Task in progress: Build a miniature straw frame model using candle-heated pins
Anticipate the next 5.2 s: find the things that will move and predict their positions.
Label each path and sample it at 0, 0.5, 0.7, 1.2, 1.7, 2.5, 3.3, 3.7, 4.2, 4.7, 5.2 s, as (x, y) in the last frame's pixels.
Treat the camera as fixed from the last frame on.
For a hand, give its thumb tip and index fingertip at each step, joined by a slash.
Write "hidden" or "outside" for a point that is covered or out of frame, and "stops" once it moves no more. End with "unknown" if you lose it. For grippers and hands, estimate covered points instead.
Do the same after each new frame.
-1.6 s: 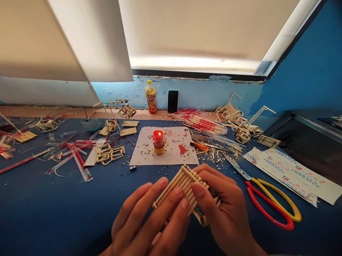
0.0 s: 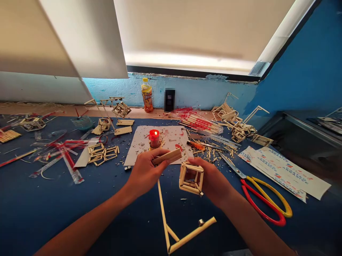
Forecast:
wooden stick platform with angled arm: (167, 156) (167, 157) (166, 156) (165, 155) (165, 158) (166, 160) (165, 159) (165, 159) (165, 159) (170, 162) (177, 169)
wooden stick cube frame: (191, 178) (183, 187) (181, 187) (181, 189) (180, 193) (175, 186) (178, 194) (176, 193) (178, 195) (177, 192) (177, 195)
left hand: (170, 159)/(172, 155) (168, 160)/(172, 155) (168, 160)/(172, 154) (166, 159)/(171, 154) (168, 162)/(171, 156) (170, 165)/(172, 158) (168, 164)/(171, 157) (169, 164)/(172, 157) (171, 163)/(171, 156) (173, 165)/(173, 158) (180, 172)/(180, 164)
right hand: (187, 158)/(185, 170) (182, 165)/(178, 178) (181, 166)/(177, 179) (182, 166)/(179, 182) (190, 173)/(181, 188) (187, 177)/(181, 188) (189, 178)/(184, 193) (188, 178)/(182, 190) (186, 183)/(185, 189) (177, 182)/(173, 182) (177, 181)/(168, 182)

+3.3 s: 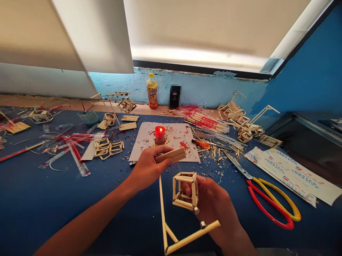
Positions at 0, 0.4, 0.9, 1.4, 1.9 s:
wooden stick platform with angled arm: (171, 156) (171, 156) (171, 155) (177, 159) (185, 166)
left hand: (174, 161)/(177, 154) (176, 161)/(178, 154) (177, 160)/(177, 153) (181, 161)/(180, 155) (189, 169)/(188, 161)
right hand: (196, 175)/(191, 190) (195, 176)/(189, 187) (193, 181)/(191, 186) (184, 179)/(180, 179) (184, 178)/(174, 179)

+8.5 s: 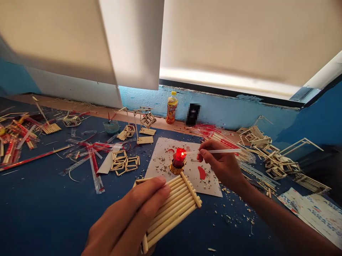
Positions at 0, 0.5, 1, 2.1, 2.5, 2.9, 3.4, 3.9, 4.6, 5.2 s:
wooden stick platform with angled arm: hidden hidden (170, 200) (176, 211) (192, 224) (212, 241) (222, 247) (221, 245) (214, 240) (197, 221)
wooden stick cube frame: hidden hidden (141, 181) (145, 188) (155, 195) (166, 205) (173, 208) (173, 207) (168, 205) hidden
translucent glue stick: (215, 151) (211, 153) (211, 156) (239, 179) (260, 197) (280, 208) (286, 212) (305, 220) (302, 230) (281, 207)
right hand: (200, 150)/(200, 152) (196, 151)/(196, 153) (196, 156)/(194, 155) (215, 189)/(215, 188) (226, 206)/(228, 206) (248, 214)/(248, 215) (251, 221)/(251, 222) (244, 221)/(252, 225) (240, 224)/(243, 229) (229, 202)/(233, 208)

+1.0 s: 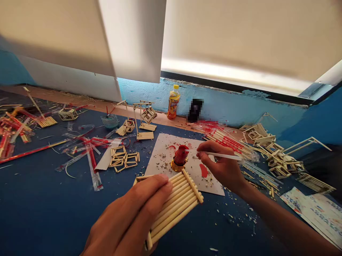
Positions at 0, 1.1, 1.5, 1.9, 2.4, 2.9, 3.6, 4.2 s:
wooden stick platform with angled arm: (173, 203) (181, 215) (199, 231) (223, 253) outside outside (224, 250) (204, 227)
wooden stick cube frame: (141, 181) (146, 189) (157, 198) (170, 210) (178, 213) (177, 211) (171, 209) hidden
translucent glue stick: (216, 154) (257, 184) (282, 206) (305, 219) (311, 223) (338, 236) (335, 248) (307, 218)
left hand: (149, 215)/(168, 191) (158, 227)/(176, 202) unknown
right hand: (199, 153)/(198, 153) (227, 195)/(226, 193) (239, 214)/(240, 213) (266, 224)/(263, 225) (268, 231)/(266, 232) (259, 230)/(269, 236) (254, 234)/(260, 241) (241, 208)/(247, 216)

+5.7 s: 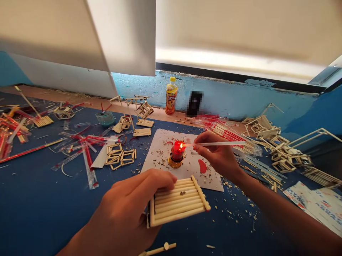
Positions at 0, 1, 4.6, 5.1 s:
wooden stick platform with angled arm: (178, 200) (180, 221) (192, 238) (188, 217)
left hand: (168, 199)/(174, 191) (159, 218)/(175, 202) (168, 254)/(185, 212) (160, 207)/(189, 196)

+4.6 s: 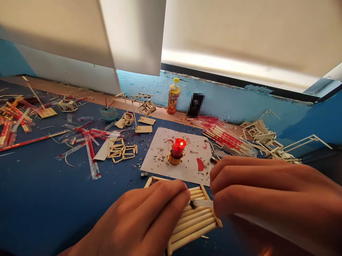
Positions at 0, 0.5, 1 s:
wooden stick platform with angled arm: (191, 216) (188, 201) (178, 183)
left hand: (170, 228)/(186, 196) (163, 193)/(190, 184) (161, 180)/(181, 174)

